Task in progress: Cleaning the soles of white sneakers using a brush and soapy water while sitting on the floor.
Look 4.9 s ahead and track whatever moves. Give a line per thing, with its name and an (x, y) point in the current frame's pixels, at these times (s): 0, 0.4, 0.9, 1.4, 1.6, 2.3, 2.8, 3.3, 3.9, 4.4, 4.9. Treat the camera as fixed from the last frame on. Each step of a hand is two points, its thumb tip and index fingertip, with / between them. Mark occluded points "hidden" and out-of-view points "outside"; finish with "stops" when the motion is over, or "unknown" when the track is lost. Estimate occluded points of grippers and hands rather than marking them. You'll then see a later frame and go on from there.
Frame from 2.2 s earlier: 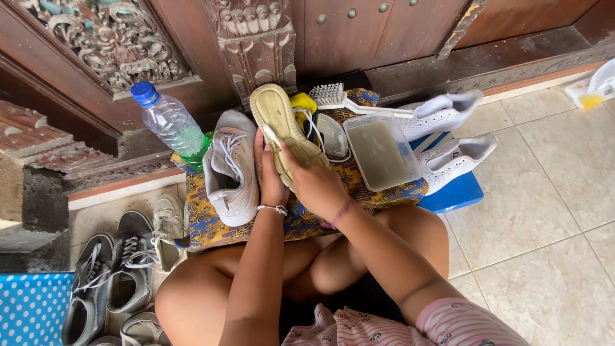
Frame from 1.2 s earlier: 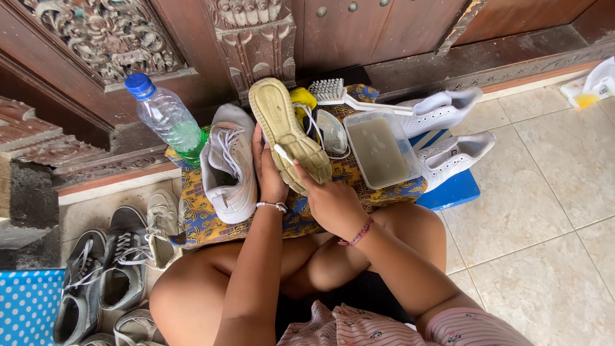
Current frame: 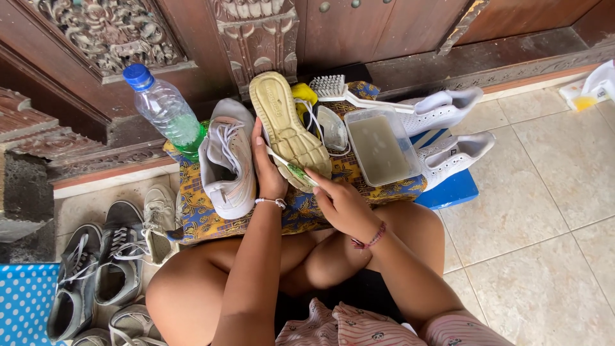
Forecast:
green and white toothbrush: (295, 170) (303, 174) (290, 178) (295, 152) (281, 130) (341, 134) stops
white scrub brush: (355, 97) (355, 97) (355, 97) (355, 97) (355, 97) (355, 97) (348, 92) (379, 74) (396, 142) (401, 130) (358, 137)
left hand: (257, 137)/(255, 116) (262, 138)/(255, 116) (253, 140)/(257, 117) (269, 136)/(256, 116) stops
right hand: (323, 191)/(306, 167) (339, 196)/(329, 183) (304, 193)/(286, 172) (318, 174)/(301, 156) (301, 147)/(286, 130) (344, 121)/(342, 109) (356, 109)/(359, 102) (407, 96)/(397, 76) (428, 156)/(415, 144) (420, 155)/(404, 130) (383, 163)/(360, 139)

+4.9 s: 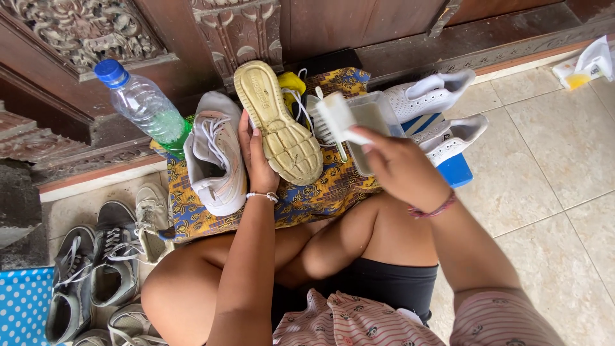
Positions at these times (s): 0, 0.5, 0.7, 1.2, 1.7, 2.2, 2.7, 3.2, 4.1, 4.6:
white scrub brush: (346, 127) (267, 89) (264, 79) (296, 155) (266, 91) (274, 121) (277, 133) (265, 112) (291, 146) (263, 99)
right hand: (373, 153)/(348, 129) (285, 107)/(276, 89) (277, 101)/(267, 83) (323, 177)/(309, 153) (282, 112)/(273, 93) (294, 144)/(281, 119) (299, 158)/(284, 131) (285, 135)/(274, 113) (311, 168)/(296, 141) (282, 124)/(272, 103)

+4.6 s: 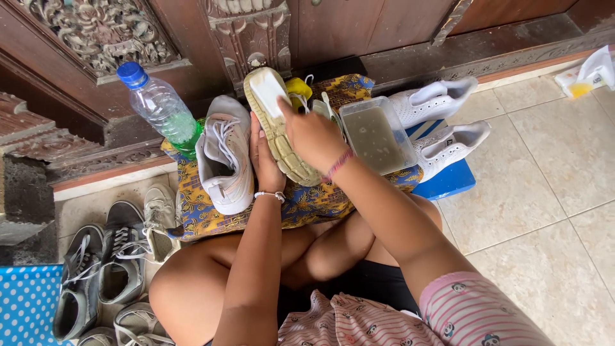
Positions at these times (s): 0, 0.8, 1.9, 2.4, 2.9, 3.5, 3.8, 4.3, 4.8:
white scrub brush: (274, 99) (265, 89) (279, 90) (304, 152) (279, 85) (301, 160) (271, 102) (287, 135) (283, 129)
right hand: (291, 123)/(281, 104) (280, 112)/(270, 92) (293, 110)/(286, 92) (323, 178)/(311, 148) (293, 112)/(284, 90) (326, 184)/(308, 156) (289, 128)/(279, 109) (309, 160)/(292, 132) (304, 151)/(289, 125)

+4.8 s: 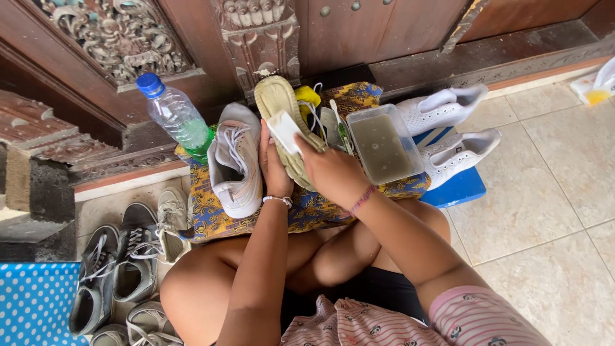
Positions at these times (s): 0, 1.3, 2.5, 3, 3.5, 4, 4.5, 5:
white scrub brush: (290, 136) (265, 96) (303, 116) (292, 120) (290, 128) (295, 150) (304, 167) (292, 161)
left hand: (274, 142)/(259, 121) (269, 144)/(258, 124) (277, 139)/(262, 122) (277, 139)/(261, 120) (275, 136)/(256, 117) (269, 138)/(253, 115) (270, 140)/(254, 116) (256, 140)/(254, 114)
right hand: (310, 158)/(296, 133) (278, 117)/(271, 99) (322, 137)/(310, 116) (308, 143)/(300, 121) (308, 151)/(299, 126) (312, 173)/(302, 147) (325, 189)/(310, 159) (310, 181)/(297, 156)

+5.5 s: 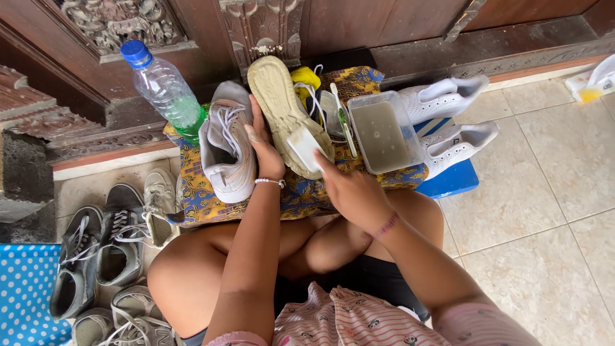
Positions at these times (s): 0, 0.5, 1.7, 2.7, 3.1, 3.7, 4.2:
white scrub brush: (309, 153) (312, 129) (288, 76) (272, 72) (308, 148) (288, 80) (318, 160)
left hand: (247, 123)/(251, 93) (260, 116)/(250, 93) stops
right hand: (331, 178)/(315, 148) (331, 152)/(316, 124) (300, 101)/(291, 79) (284, 97)/(277, 77) (329, 174)/(316, 142) (301, 103)/(295, 81) (339, 184)/(325, 155)

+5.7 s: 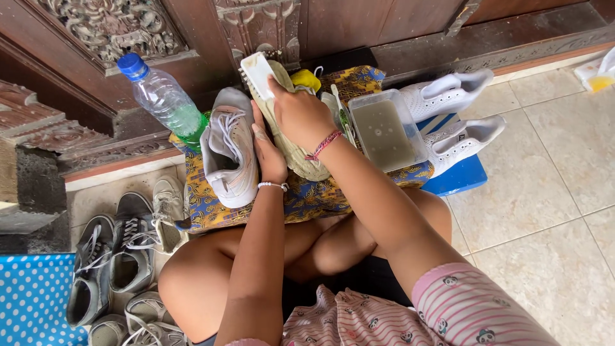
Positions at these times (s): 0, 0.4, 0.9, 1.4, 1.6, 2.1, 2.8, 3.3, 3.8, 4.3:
white scrub brush: (263, 80) (311, 166) (280, 87) (312, 166) (317, 156) (287, 103) (304, 118) (307, 132) (296, 109) (287, 118)
right hand: (277, 102)/(267, 80) (339, 188)/(320, 157) (295, 111)/(283, 89) (333, 187)/(320, 158) (336, 176)/(324, 151) (306, 123)/(290, 103) (321, 137)/(305, 112) (325, 153)/(314, 127) (316, 128)/(301, 104) (307, 140)/(292, 114)

